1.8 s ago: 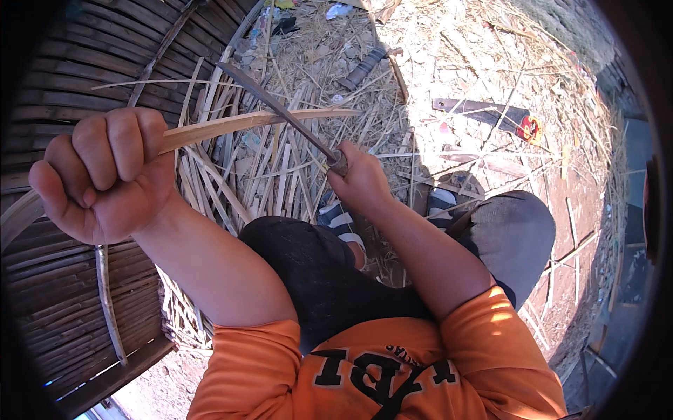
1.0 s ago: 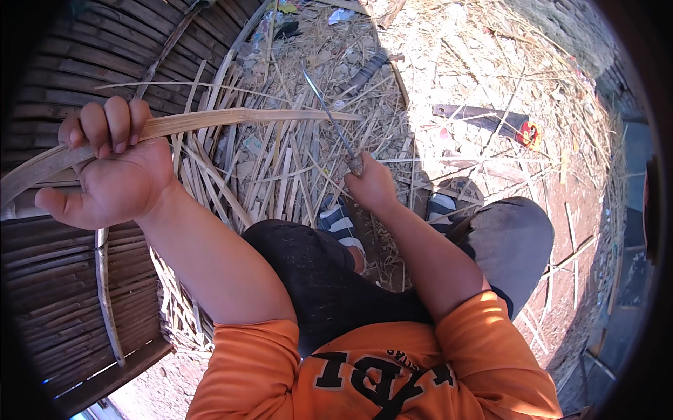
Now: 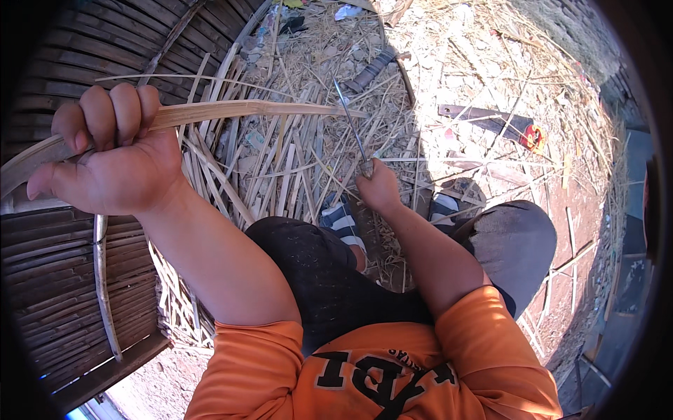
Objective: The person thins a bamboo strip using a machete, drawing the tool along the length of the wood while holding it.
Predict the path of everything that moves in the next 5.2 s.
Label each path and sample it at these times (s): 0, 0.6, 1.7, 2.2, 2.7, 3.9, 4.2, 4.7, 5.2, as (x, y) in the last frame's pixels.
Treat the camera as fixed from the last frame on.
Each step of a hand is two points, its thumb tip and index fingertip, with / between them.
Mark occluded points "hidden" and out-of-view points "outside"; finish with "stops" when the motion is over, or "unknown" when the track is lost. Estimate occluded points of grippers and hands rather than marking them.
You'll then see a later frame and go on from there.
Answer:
machete with wooden handle: (354, 131) (263, 110) (331, 113) (332, 119) (307, 125) (315, 111) (335, 120) (344, 124) (344, 122)
left hand: (33, 208)/(83, 148) (37, 196)/(86, 169) (32, 217)/(87, 166) (28, 217)/(88, 163) (31, 209)/(83, 163) (30, 204)/(82, 150) (31, 200)/(86, 148) (39, 203)/(86, 152) (33, 208)/(85, 145)
right hand: (358, 178)/(367, 167) (319, 171)/(322, 151) (343, 173)/(347, 158) (345, 176)/(351, 164) (337, 176)/(343, 160) (330, 172)/(337, 155) (343, 172)/(350, 162) (354, 175)/(360, 162) (350, 173)/(359, 162)

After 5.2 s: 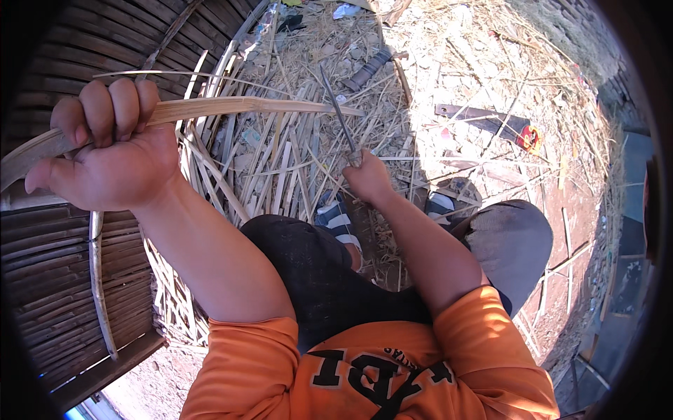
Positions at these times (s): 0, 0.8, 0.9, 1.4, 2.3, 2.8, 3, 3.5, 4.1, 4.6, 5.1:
long pale bamboo strip: (200, 106) (207, 104) (204, 104) (200, 107) (195, 107) (134, 264) hidden outside (531, 108) (485, 107) (340, 154)
machete with wooden handle: (342, 120) (362, 134) (357, 129) (357, 130) (361, 128) (392, 73) outside (538, 38) hidden (601, 113) (536, 78)
right hand: (348, 171)/(357, 161) (360, 173)/(368, 162) (360, 173)/(368, 163) (362, 173)/(370, 164) (361, 173)/(367, 167) (381, 128)/(382, 109) (380, 119)/(378, 93) (468, 65)/(464, 64) (602, 92)/(602, 90) (568, 72)/(564, 68) (493, 51)/(484, 45)

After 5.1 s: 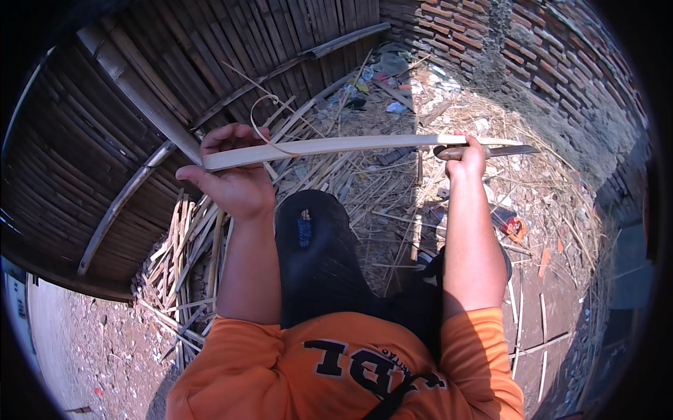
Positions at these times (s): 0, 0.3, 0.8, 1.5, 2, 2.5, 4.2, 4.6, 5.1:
long pale bamboo strip: (368, 142) (319, 136) (319, 122) (307, 76) (319, 83) (326, 84) hidden (275, 139) (256, 140)
machete with wooden handle: (494, 151) (453, 143) (405, 137) (365, 47) (385, 55) (398, 39) (331, 152) (312, 137) (289, 156)
left hand: (172, 179)/(223, 130) (146, 152)/(207, 117) (180, 63)/(233, 64) (230, 16)/(266, 34) (230, 17)/(273, 34) (244, 14)/(276, 32) unknown
right hand: (466, 134)/(462, 132) (429, 143)/(426, 143) (389, 157)/(394, 161) (322, 84)/(335, 84) (331, 86)/(340, 90) (337, 60)/(354, 66) (344, 201)/(352, 199) (330, 190)/(339, 182) (325, 203)/(329, 193)

